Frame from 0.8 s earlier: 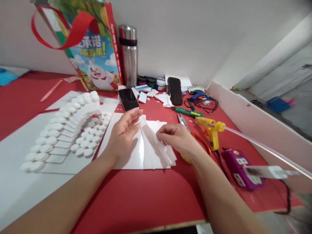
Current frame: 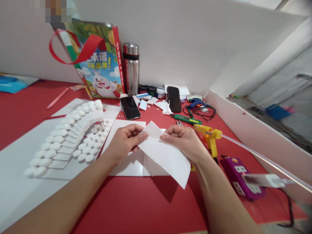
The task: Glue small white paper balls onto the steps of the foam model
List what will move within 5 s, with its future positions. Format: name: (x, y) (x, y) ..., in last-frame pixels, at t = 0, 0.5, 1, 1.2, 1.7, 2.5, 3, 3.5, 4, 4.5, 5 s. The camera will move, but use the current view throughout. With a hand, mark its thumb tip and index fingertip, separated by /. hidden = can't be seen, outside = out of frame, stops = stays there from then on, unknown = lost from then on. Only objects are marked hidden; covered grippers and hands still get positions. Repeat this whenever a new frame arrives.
white tissue paper sheet: (165, 152) (159, 151) (159, 148) (158, 147) (165, 149) (165, 152) (164, 152) (166, 151) (167, 160) (166, 163) (168, 161)
left hand: (151, 135)/(147, 134) (149, 133)/(149, 135) (146, 130)/(146, 134) (147, 132)/(147, 133) (142, 133)/(147, 134) (147, 136)/(151, 132) (150, 137)/(153, 145) (147, 137)/(154, 133) (144, 142)/(148, 146) (146, 143)/(150, 144) (154, 147)/(152, 146)
right hand: (159, 136)/(165, 138) (160, 137)/(157, 132) (157, 137)/(158, 142) (158, 136)/(158, 134) (166, 134)/(163, 132) (158, 139)/(159, 139) (156, 145)/(160, 143) (162, 145)/(155, 137) (171, 130)/(160, 137) (151, 155)/(146, 151) (150, 148)/(154, 154)

